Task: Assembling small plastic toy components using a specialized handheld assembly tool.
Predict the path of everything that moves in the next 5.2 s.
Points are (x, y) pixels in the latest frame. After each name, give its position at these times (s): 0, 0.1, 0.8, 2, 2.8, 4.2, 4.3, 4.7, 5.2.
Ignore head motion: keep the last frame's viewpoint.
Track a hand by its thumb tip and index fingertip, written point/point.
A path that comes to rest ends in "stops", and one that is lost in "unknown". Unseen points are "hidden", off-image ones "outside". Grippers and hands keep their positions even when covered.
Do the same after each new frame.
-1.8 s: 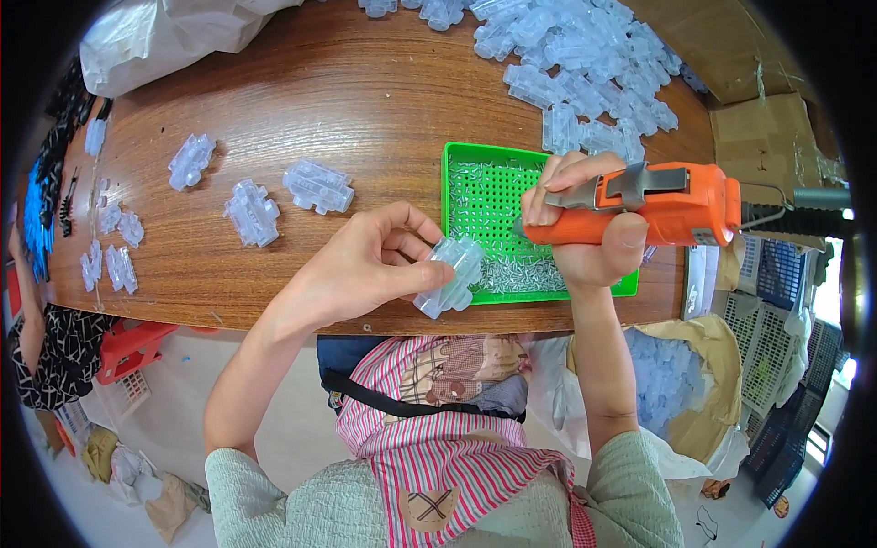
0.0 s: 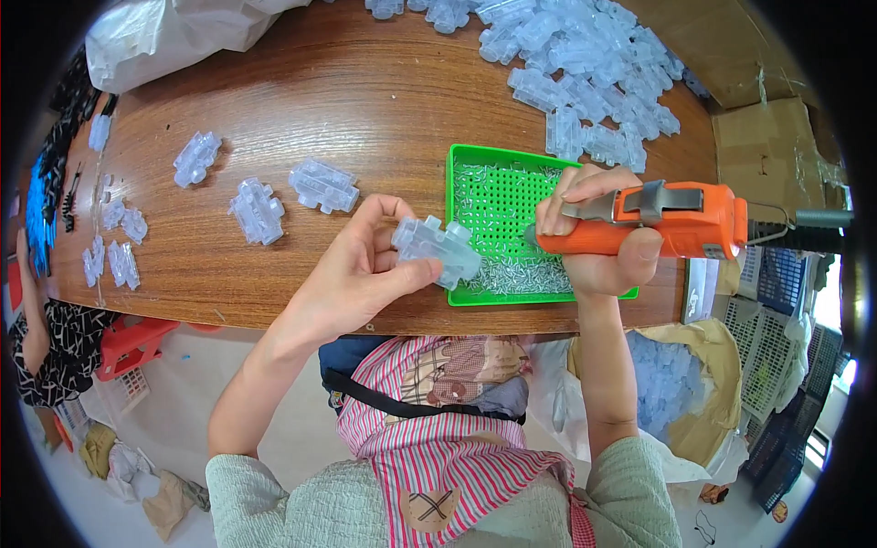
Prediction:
orange electric screwdriver: (644, 222) (643, 221) (689, 321) (697, 239) (654, 227) (648, 325) (647, 320) (704, 240) (646, 226)
translucent blue plastic toy part: (437, 252) (436, 252) (437, 247) (329, 253) (328, 244) stops
translucent blue plastic toy part: (197, 159) (197, 159) (197, 159) (197, 159) (432, 272) (443, 274) stops
left hand: (434, 271)/(424, 223) (430, 267)/(411, 230) (435, 257)/(413, 229) (319, 221)/(307, 199) (434, 278)/(438, 225) (446, 278)/(446, 238) (446, 279)/(446, 239) (445, 286)/(447, 241) (440, 276)/(431, 231)
right hand: (664, 250)/(570, 189) (660, 247)/(566, 192) (754, 383)/(630, 251) (758, 293)/(646, 184) (670, 248)/(584, 182) (689, 394)/(519, 234) (666, 387)/(502, 234) (757, 285)/(631, 175) (661, 247)/(576, 190)

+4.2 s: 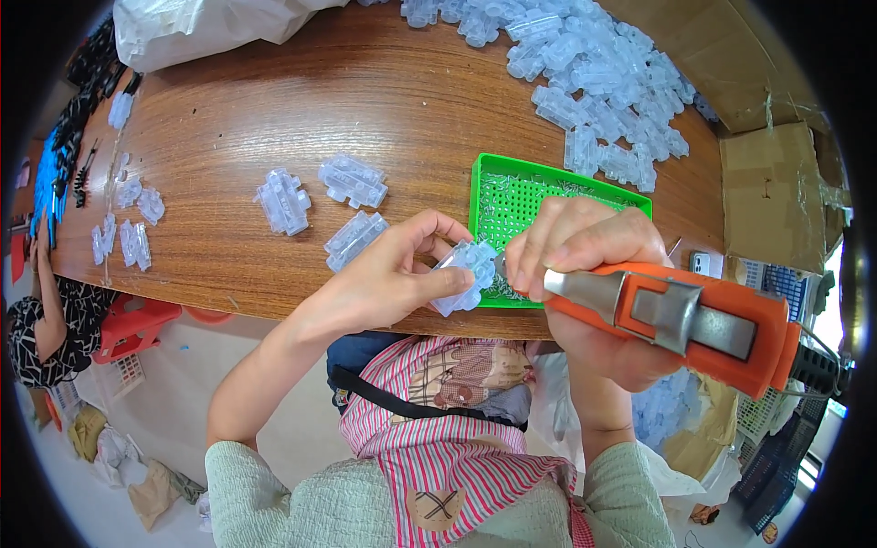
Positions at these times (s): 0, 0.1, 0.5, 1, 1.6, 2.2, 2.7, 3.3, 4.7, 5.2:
orange electric screwdriver: (665, 315) (664, 310) (709, 249) (657, 238) (669, 319) (645, 312) (666, 245) (698, 287) (673, 167) outside
translucent blue plastic toy part: (465, 275) (463, 276) (468, 277) (465, 275) (464, 276) (462, 272) (468, 256) (471, 256) (463, 262) (476, 298)
left hand: (466, 280)/(467, 242) (467, 281)/(467, 243) (465, 287)/(469, 244) (461, 277)/(453, 234) (465, 272)/(458, 234) (464, 275)/(460, 228) (466, 263)/(455, 222) (467, 265)/(455, 226) (440, 276)/(446, 200) (410, 305)/(388, 215)
right hand: (701, 374)/(551, 235) (682, 366)/(535, 234) (756, 291)/(648, 190) (671, 256)/(594, 203) (741, 413)/(617, 282) (632, 334)/(509, 250) (684, 262)/(608, 204) (742, 344)/(655, 236) (632, 168)/(627, 129) (475, 290)/(463, 239)

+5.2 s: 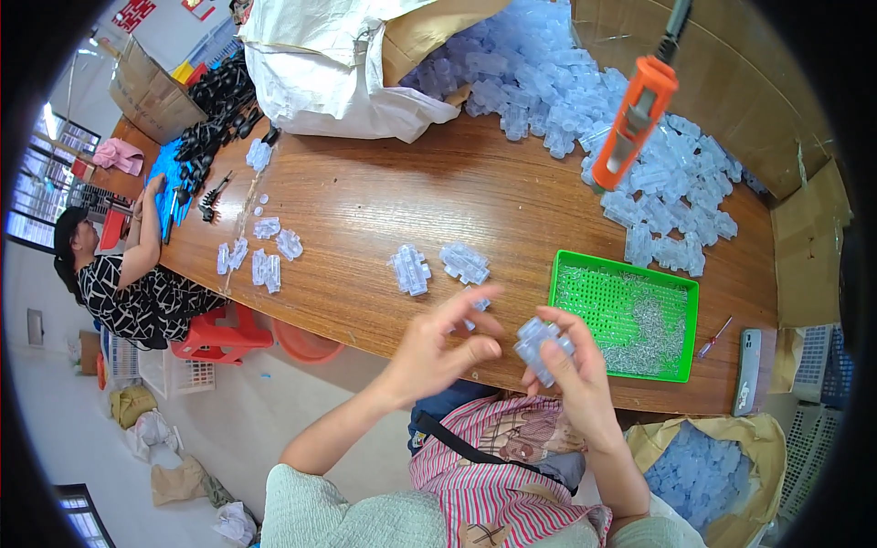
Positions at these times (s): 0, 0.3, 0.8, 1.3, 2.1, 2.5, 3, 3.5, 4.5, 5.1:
translucent blue plastic toy part: (476, 312) (476, 312) (476, 312) (460, 284) (705, 462) hidden hidden hidden hidden hidden
translucent blue plastic toy part: (543, 349) (569, 355) (494, 399) (433, 345) (679, 486) hidden hidden hidden hidden hidden
translucent blue plastic toy part: (410, 270) (414, 265) (422, 257) (429, 249) (707, 442) hidden hidden hidden hidden hidden
translucent blue plastic toy part: (465, 263) (465, 263) (465, 263) (448, 265) (712, 442) hidden hidden hidden hidden hidden
left hand: (496, 354)/(489, 288) (469, 350)/(475, 247) (449, 306)/(446, 255) (443, 301)/(421, 225) (673, 488)/(713, 414) (644, 482)/(676, 466) (613, 465)/(644, 458) outside (570, 341)/(590, 329) (560, 304)/(574, 302)
right hand: (543, 345)/(540, 312) (570, 342)/(573, 304) (501, 368)/(501, 329) (443, 305)/(463, 279) (691, 466)/(687, 422) (704, 475)/(728, 470) (659, 483)/(688, 472) (718, 466)/(735, 454) (635, 363)/(639, 342) (630, 362)/(627, 345)

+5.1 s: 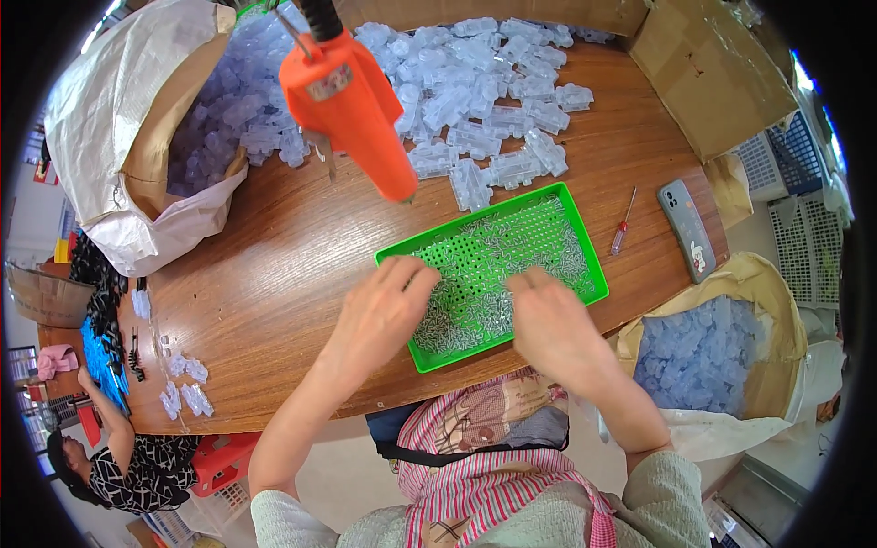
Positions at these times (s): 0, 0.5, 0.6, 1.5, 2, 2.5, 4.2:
left hand: (414, 299)/(425, 290) (468, 369)/(467, 332) (462, 362)/(457, 323) (462, 324)/(464, 286) (412, 300)/(397, 276) (233, 117)/(223, 112) (194, 111)/(175, 110)
right hand: (532, 307)/(520, 291) (529, 280)/(500, 268) (520, 295)/(491, 285) (527, 255)/(497, 238) (510, 254)/(474, 227) unknown

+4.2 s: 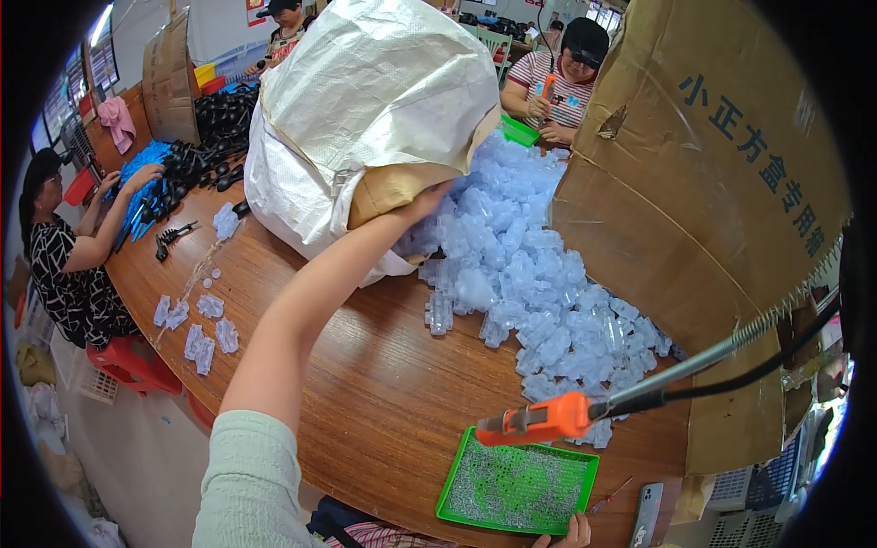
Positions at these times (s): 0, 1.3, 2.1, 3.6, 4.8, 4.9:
translucent blue plastic toy part: hidden (495, 357) (491, 374) stops
left hand: (456, 179)/(444, 156) (479, 359)/(493, 341) (488, 440)/(502, 409) (482, 437)/(486, 421) stops
right hand: (542, 534)/(573, 516) (599, 486)/(650, 459) (506, 481)/(507, 449) (487, 486)/(500, 458) (475, 486)/(494, 460) (493, 474)/(515, 450)

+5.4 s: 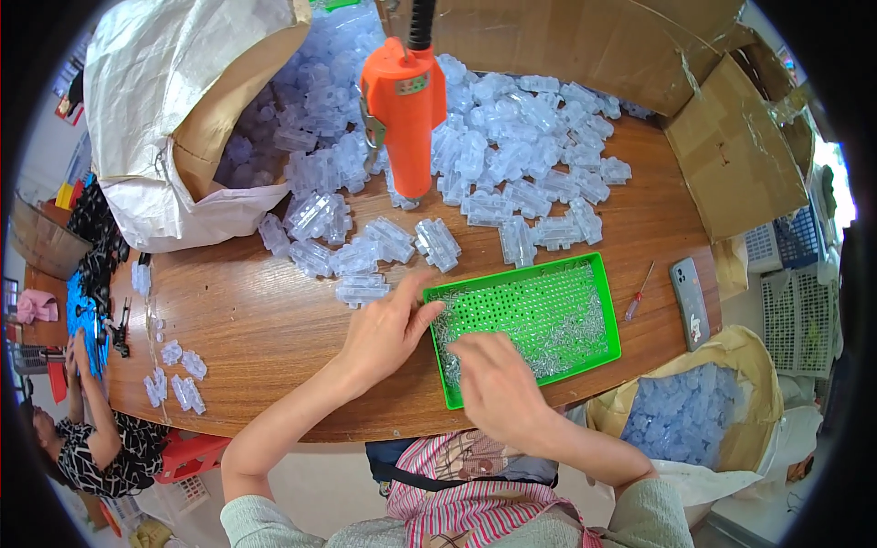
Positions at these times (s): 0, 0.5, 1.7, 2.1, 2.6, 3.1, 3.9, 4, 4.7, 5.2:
orange electric screwdriver: (404, 116) (483, 135) (574, 253) (575, 258) (600, 276) (575, 279) (603, 242) (591, 246) (583, 253) (613, 292)
translucent blue plastic toy part: (389, 240) (396, 237) (441, 283) (445, 283) (445, 283) (441, 282) (333, 350) (299, 356) stops
translucent blue plastic toy part: (362, 289) (362, 289) (362, 289) (362, 289) (362, 289) (362, 289) (362, 289) (362, 289) (449, 297) (459, 293)
left hand: (435, 304)/(424, 274) (410, 258)/(385, 196) (442, 306)/(435, 241) (444, 306)/(436, 240) (447, 302)/(434, 236) (450, 302)/(438, 243) (343, 371)/(333, 317) (344, 357)/(341, 299) (448, 321)/(440, 270) (462, 313)/(448, 243)
right hand: (471, 362)/(461, 332) (418, 177)/(422, 122) (535, 270)/(489, 248) (532, 276)/(488, 252) (657, 345)/(496, 233) (574, 353)/(460, 263) (606, 253)/(508, 230) (583, 260)/(503, 238) (550, 268)/(502, 246) (677, 345)/(531, 257)

